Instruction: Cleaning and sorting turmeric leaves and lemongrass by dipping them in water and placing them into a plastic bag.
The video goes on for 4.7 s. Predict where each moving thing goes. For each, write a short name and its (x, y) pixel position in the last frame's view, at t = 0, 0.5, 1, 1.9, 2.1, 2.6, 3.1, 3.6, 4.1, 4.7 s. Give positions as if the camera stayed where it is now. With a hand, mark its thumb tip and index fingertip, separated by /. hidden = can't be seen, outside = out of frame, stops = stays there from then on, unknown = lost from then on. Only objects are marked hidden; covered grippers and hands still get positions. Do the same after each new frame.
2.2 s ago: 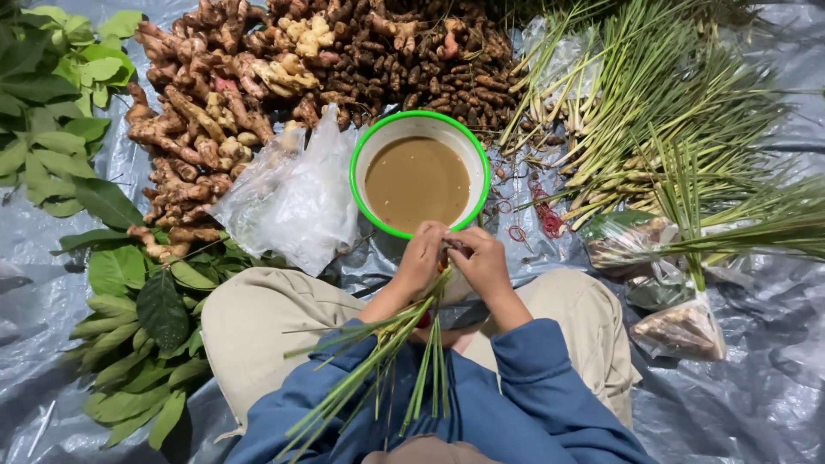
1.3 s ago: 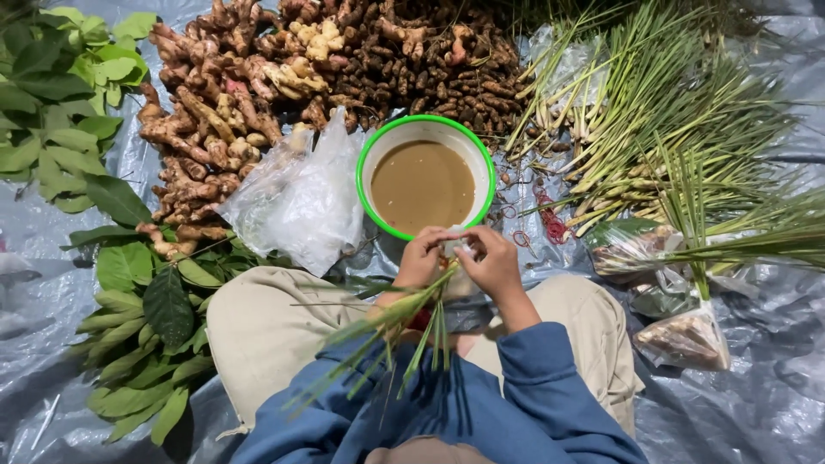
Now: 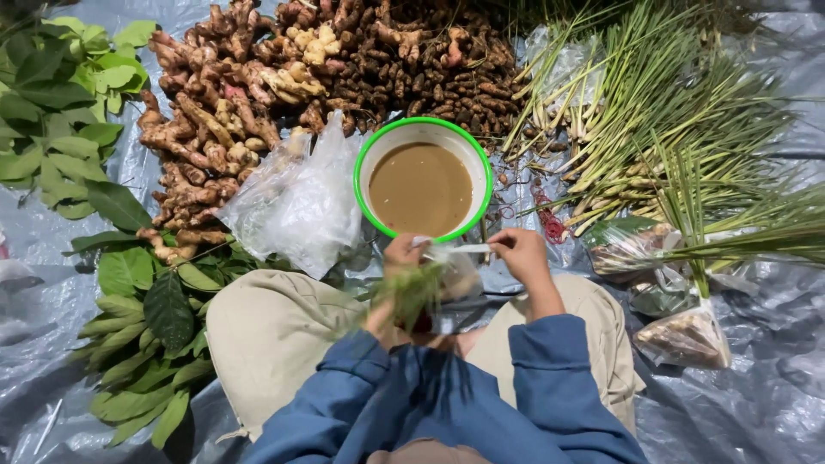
left hand: (429, 244)/(428, 241) (416, 247)/(419, 247) (449, 258)/(446, 256) (450, 300)/(423, 253) (451, 303)/(428, 256) (449, 306)/(431, 252) (458, 258)/(456, 243) (422, 243)/(412, 237) (416, 250)/(409, 248) (444, 259)/(437, 252)
right hand: (491, 249)/(488, 244) (475, 272)/(468, 268) (458, 260)/(444, 241) (466, 263)/(474, 265) (473, 249)/(477, 257) (478, 241)/(486, 249) (468, 245)/(477, 260) (488, 259)/(487, 256) (465, 283)/(464, 277) (461, 238)/(475, 245)

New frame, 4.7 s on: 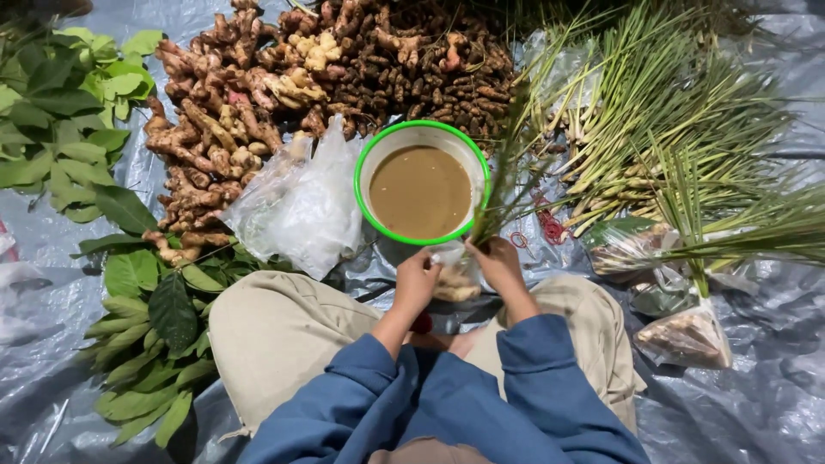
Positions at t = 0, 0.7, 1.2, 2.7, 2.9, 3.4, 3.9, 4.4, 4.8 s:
small clear bag of roots and lemongrass: (456, 272) (473, 280) (478, 279) (471, 283) (471, 284) (470, 284) (470, 281) (471, 272) (473, 272)
left hand: (444, 267)/(437, 259) (480, 273)/(480, 272) (475, 279)/(478, 261) (480, 262)/(480, 265) (480, 261)/(478, 266) (478, 264)/(472, 265) (475, 283)/(469, 275) stops
right hand: (461, 245)/(475, 252) (474, 250)/(484, 242) (478, 261)/(481, 261) (483, 263)/(484, 259) (488, 263)/(487, 258) (493, 259)/(497, 256) (474, 264)/(473, 261) (481, 285)/(466, 271) (477, 263)/(480, 268)

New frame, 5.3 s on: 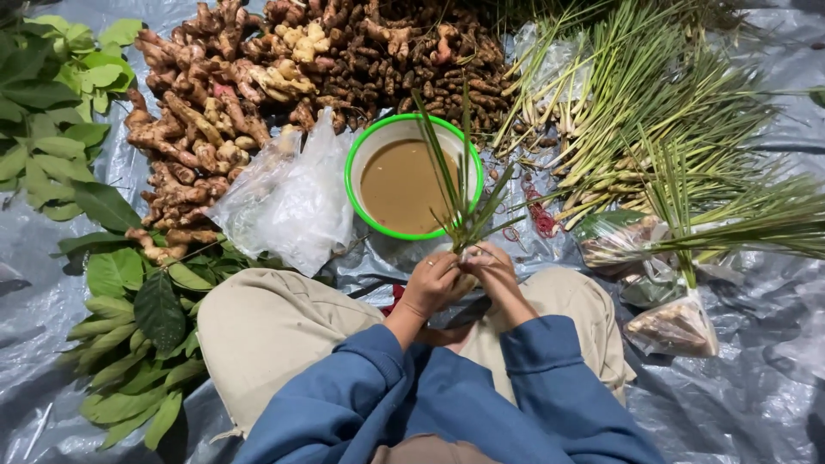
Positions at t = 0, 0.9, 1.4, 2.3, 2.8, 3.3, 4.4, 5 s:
small clear bag of roots and lemongrass: (464, 271) (464, 269) (465, 268) (455, 262) (583, 241) (772, 317) (730, 295) (722, 302)
left hand: (470, 269)/(460, 271) (455, 271)/(450, 267) (456, 275)/(452, 274) (437, 263)/(434, 255) (434, 258)/(435, 253) (435, 264)/(438, 250) (440, 268)/(442, 256) (421, 246)/(418, 232)
right hand: (457, 264)/(464, 254) (470, 252)/(471, 245) (475, 237)/(471, 231) (472, 258)/(468, 247) (601, 241)/(621, 248) (799, 331)/(820, 333) (709, 307)/(734, 282) (637, 268)/(657, 236)

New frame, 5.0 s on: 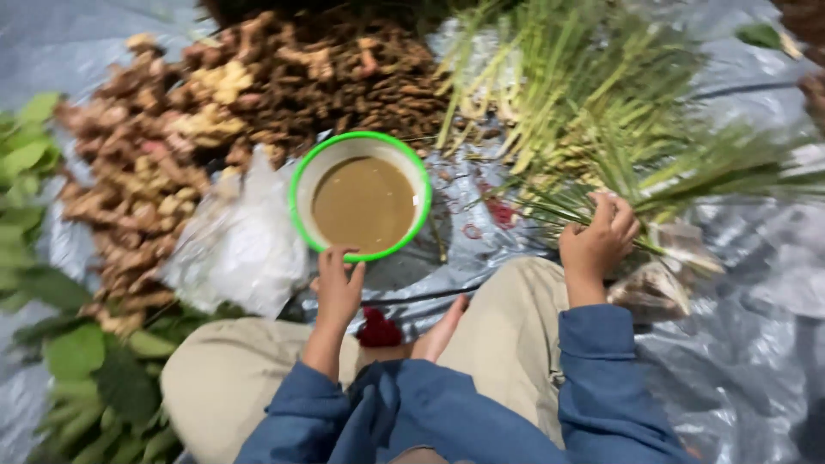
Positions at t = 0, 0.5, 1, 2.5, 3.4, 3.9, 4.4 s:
left hand: (363, 265)/(356, 252) (273, 288)/(273, 277) (269, 280)/(268, 278) (294, 275)/(294, 256) stops
right hand: (579, 233)/(588, 198) (412, 279)/(397, 253) (404, 327)/(390, 317) (496, 165)/(513, 147) (517, 151)/(561, 139) (530, 162)/(558, 148) (525, 181)/(540, 170)

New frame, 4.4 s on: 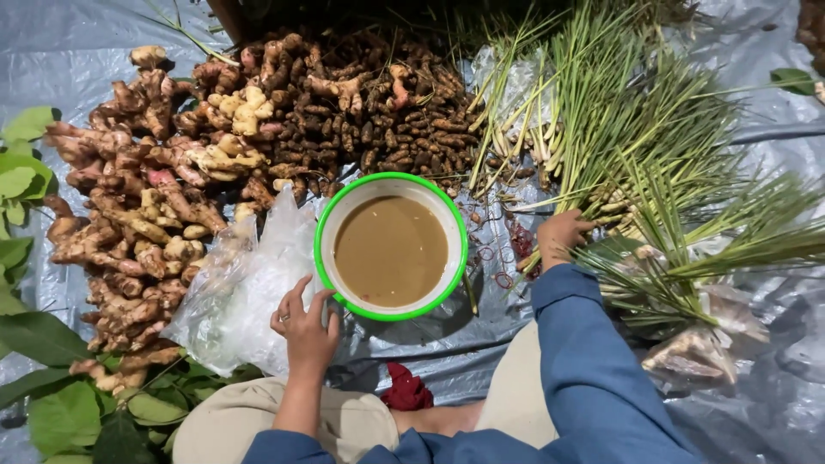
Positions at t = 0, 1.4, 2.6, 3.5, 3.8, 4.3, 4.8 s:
white bowl with green rim: (391, 246) (391, 246) (391, 246) (391, 246) (385, 249) (405, 289) (399, 295)
dark red cloth: (406, 388) (406, 388) (388, 369) (389, 301) (395, 309) (412, 349) (416, 334)
single lemongrass stalk: (593, 191) (581, 199) (264, 231) (266, 223) (265, 229) (270, 232) (302, 231)
left hand: (330, 309)/(334, 293) (336, 316)/(344, 302) (363, 329)/(363, 317) (355, 323)/(354, 313) (353, 323)/(348, 312) (350, 327)/(344, 314) (372, 343)/(368, 328)
right hand: (558, 224)/(574, 214) (522, 234)/(505, 234) (404, 387)/(393, 370) (390, 315)/(399, 300) (400, 318)/(405, 305) (415, 359)/(424, 345) (409, 343)/(421, 328)

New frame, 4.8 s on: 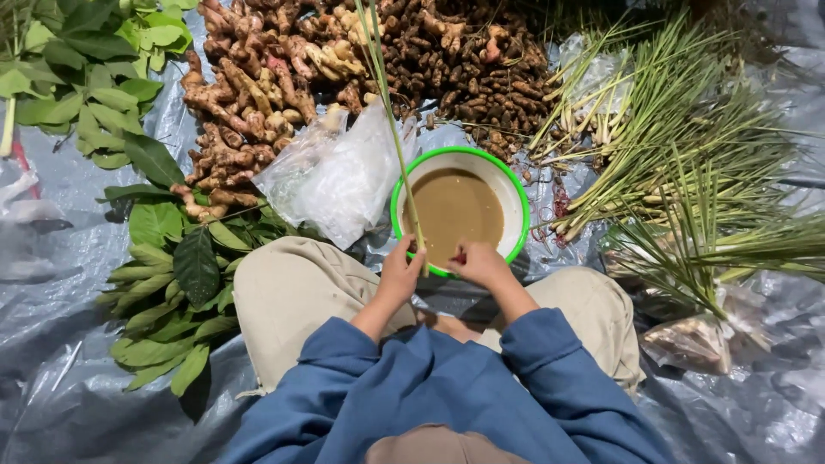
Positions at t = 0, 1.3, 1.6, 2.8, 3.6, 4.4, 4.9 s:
dark red cloth: (460, 259) (470, 238) (472, 235) (487, 239) (444, 254) (467, 246) (467, 245)
single lemongrass stalk: (393, 135) (415, 139) (421, 137) (461, 151) (480, 158) (474, 151) (456, 141)
left hand: (423, 250)/(420, 240) (429, 252)/(423, 239) (432, 253)/(426, 241) (444, 267)/(442, 253) (441, 272)/(442, 276) (438, 261)/(449, 257) (437, 260)/(444, 246)
right hand: (450, 268)/(462, 261) (460, 248)/(466, 242) (458, 241)/(461, 235) (477, 234)/(487, 223) (439, 252)/(436, 246) (465, 231)/(471, 224) (471, 235)/(488, 228)

